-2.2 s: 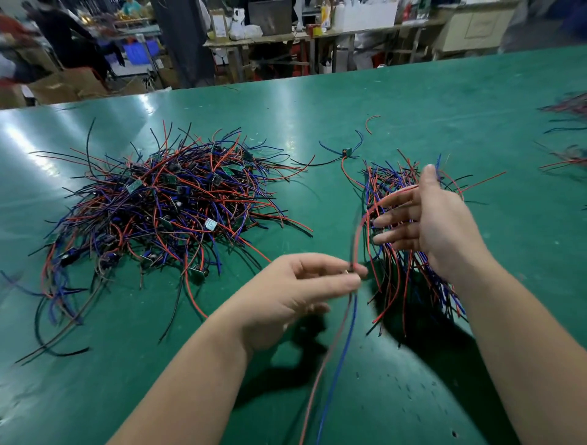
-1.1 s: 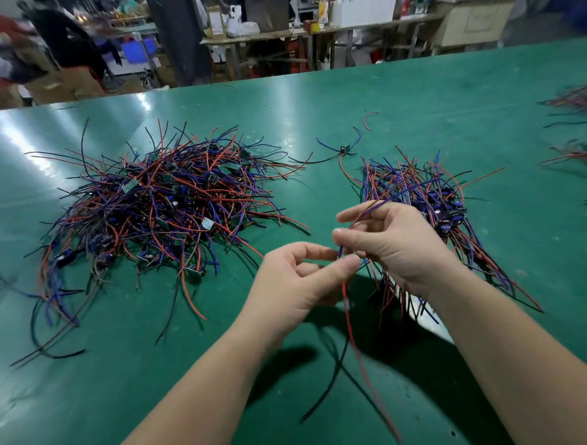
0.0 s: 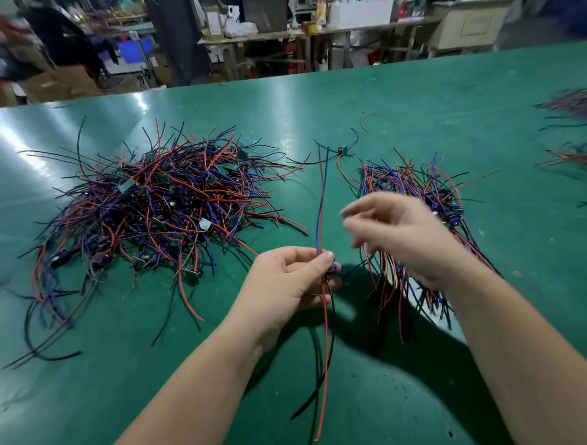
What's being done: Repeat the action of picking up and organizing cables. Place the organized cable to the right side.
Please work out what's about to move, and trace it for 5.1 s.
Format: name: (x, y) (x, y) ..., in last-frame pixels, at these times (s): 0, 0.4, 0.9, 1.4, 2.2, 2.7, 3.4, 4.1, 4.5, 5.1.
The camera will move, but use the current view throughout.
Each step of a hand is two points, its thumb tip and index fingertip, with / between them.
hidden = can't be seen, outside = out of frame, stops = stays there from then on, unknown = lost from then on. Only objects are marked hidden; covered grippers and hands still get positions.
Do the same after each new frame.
cable with small circuit module: (328, 267) (336, 243) (451, 229) (434, 213) hidden hidden hidden hidden hidden hidden
cable with small circuit module: hidden hidden hidden hidden (246, 241) (317, 238) (334, 267) (361, 306) (361, 303) (333, 249)
left hand: (332, 256)/(333, 258) (311, 237)/(334, 244) (281, 248)/(293, 236) (234, 225)/(230, 215) (255, 233)/(255, 227) (319, 284)/(353, 286) (331, 247)/(345, 247) (369, 290)/(369, 299) (363, 294)/(386, 279) (340, 259)/(332, 237)
right hand: (342, 220)/(343, 219) (330, 248)/(325, 232) (454, 227)/(454, 225) (438, 210)/(432, 208) (364, 223)/(350, 222) (330, 251)/(318, 235) (329, 230)/(307, 244) (391, 185)/(389, 197) (427, 172)/(399, 181) (332, 226)/(313, 230)

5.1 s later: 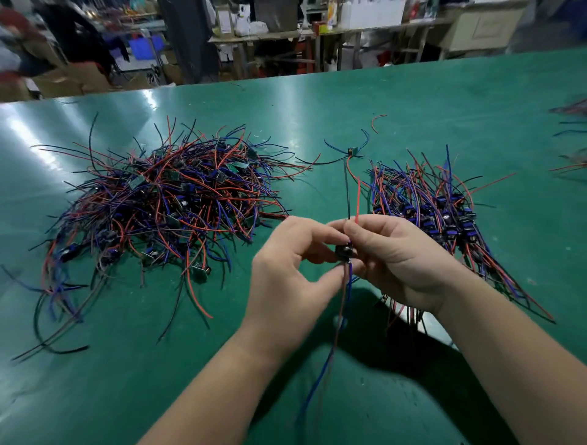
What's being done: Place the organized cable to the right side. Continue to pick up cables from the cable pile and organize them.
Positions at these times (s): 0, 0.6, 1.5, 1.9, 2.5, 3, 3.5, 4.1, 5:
cable with small circuit module: (345, 251) (349, 281) (349, 320) (314, 247) (490, 203) (475, 226) hidden hidden hidden
left hand: (352, 261)/(345, 239) (359, 293)/(353, 281) (358, 333)/(352, 314) (324, 247)/(316, 246) (267, 253)/(255, 231) (251, 246)/(251, 244) (254, 235)/(239, 233) (351, 285)/(352, 290) (288, 264)/(283, 239)
right hand: (345, 227)/(325, 232) (355, 229)/(360, 231) (385, 191)/(381, 200) (335, 243)/(341, 196) (488, 213)/(481, 195) (481, 228)/(470, 225) (369, 227)/(356, 222) (335, 245)/(317, 238) (316, 292)/(300, 279)

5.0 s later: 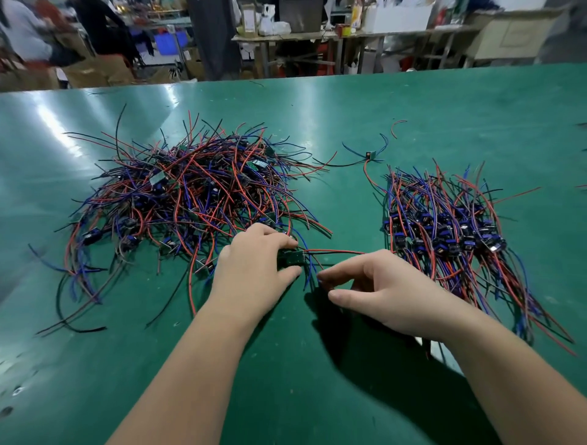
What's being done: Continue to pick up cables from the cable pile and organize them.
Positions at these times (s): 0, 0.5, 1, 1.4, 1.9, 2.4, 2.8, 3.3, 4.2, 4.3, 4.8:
cable with small circuit module: (291, 258) (277, 189) (355, 255) (351, 266) (368, 307) (316, 223) (347, 243) (366, 255) (374, 304) (373, 304) (379, 311)
left hand: (301, 263)/(298, 238) (273, 185)/(286, 193) (352, 235)/(376, 270) (365, 265)/(362, 274) (378, 317)/(392, 297) (338, 234)/(316, 223) (379, 261)/(336, 242) (375, 270)/(364, 256) (382, 317)/(374, 301) (382, 317)/(374, 303) (388, 324)/(380, 309)
right hand: (328, 291)/(313, 278) (320, 272)/(306, 255) (360, 236)/(343, 243) (359, 239)/(359, 249) (421, 193)/(414, 206) (360, 282)/(341, 266) (366, 239)/(342, 234) (365, 242)/(362, 240) (409, 203)/(423, 216) (412, 205)/(420, 215) (426, 190)/(430, 197)

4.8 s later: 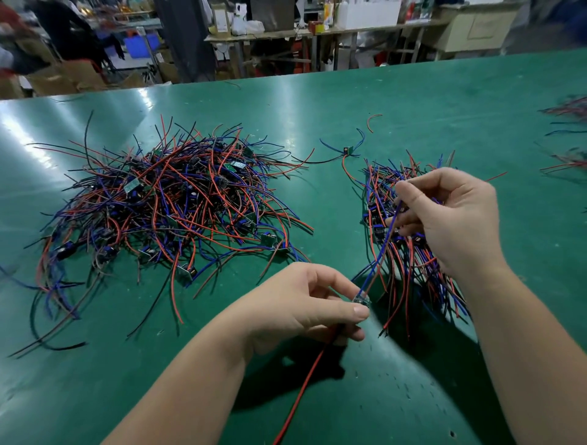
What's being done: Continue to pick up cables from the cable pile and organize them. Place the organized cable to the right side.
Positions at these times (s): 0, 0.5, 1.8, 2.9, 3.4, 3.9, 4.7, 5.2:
cable with small circuit module: (361, 303) (325, 251) hidden hidden hidden hidden hidden hidden
cable with small circuit module: hidden hidden (298, 235) (332, 255) (334, 250) (353, 281) (313, 226) (324, 243)
left hand: (370, 314)/(361, 301) (326, 247)/(328, 251) (297, 239)/(296, 229) (338, 266)/(338, 220) (341, 256)/(336, 257) (359, 293)/(365, 283) (310, 235)/(304, 216) (353, 263)/(309, 245)
right hand: (399, 181)/(403, 188) (321, 263)/(320, 244) (318, 266)/(315, 249) (334, 232)/(324, 244) (331, 235)/(329, 235) (382, 200)/(381, 200) (346, 243)/(343, 224) (338, 230)/(317, 230)

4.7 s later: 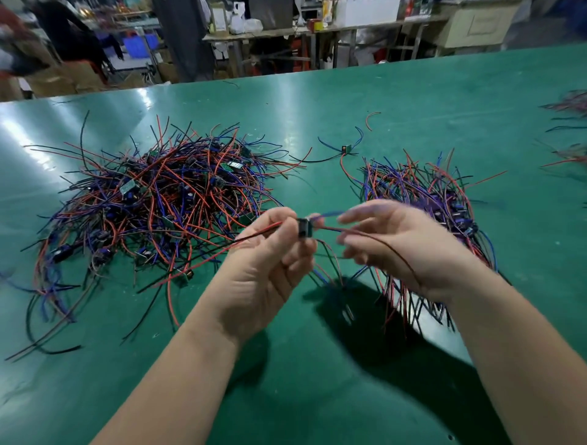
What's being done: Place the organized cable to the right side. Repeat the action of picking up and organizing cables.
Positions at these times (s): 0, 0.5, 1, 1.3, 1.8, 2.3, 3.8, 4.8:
cable with small circuit module: (305, 228) (318, 244) (350, 266) (351, 293) (357, 315) (321, 273) (388, 232) hidden
cable with small circuit module: hidden hidden hidden hidden hidden hidden (252, 230) (333, 253)
left hand: (301, 238)/(296, 218) (348, 265)/(303, 247) (339, 264)/(343, 248) (365, 300)/(362, 292) (364, 326)/(364, 321) (333, 265)/(331, 267) (264, 230)/(263, 220) (342, 254)/(347, 266)
right hand: (342, 243)/(339, 224) (332, 231)/(311, 231) (346, 236)/(344, 242) (349, 231)/(359, 242) (388, 191)/(395, 207) (406, 169)/(399, 170) (377, 228)/(386, 229) (333, 240)/(325, 240)

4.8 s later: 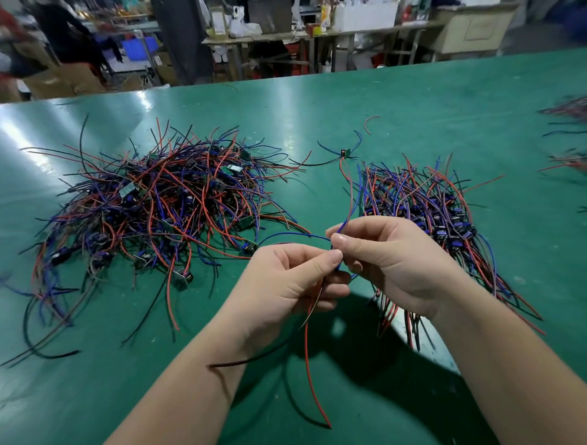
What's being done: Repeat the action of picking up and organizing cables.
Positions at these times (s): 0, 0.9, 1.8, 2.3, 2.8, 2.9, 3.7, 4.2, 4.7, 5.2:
cable with small circuit module: (334, 257) (325, 246) (332, 222) (341, 253) (344, 282) (355, 302) (320, 265) (374, 225) (385, 236) hidden
cable with small circuit module: (249, 248) (249, 248) (249, 248) (249, 248) (249, 248) (249, 248) hidden hidden (263, 255) (299, 225)
left hand: (343, 258)/(348, 269) (323, 243)/(344, 230) (355, 255)/(328, 243) (369, 263)/(375, 272) (352, 272)/(354, 277) (363, 294)/(365, 302) (328, 251)/(327, 257) (289, 239)/(301, 232) (264, 248)/(275, 233) (287, 213)/(286, 210)
right hand: (334, 244)/(326, 244) (401, 200)/(405, 181) (347, 218)/(334, 216) (345, 240)/(337, 253) (345, 241)/(350, 245) (366, 215)/(371, 218) (383, 190)/(398, 184) (365, 230)/(371, 223) (383, 236)/(380, 229) (332, 256)/(318, 231)

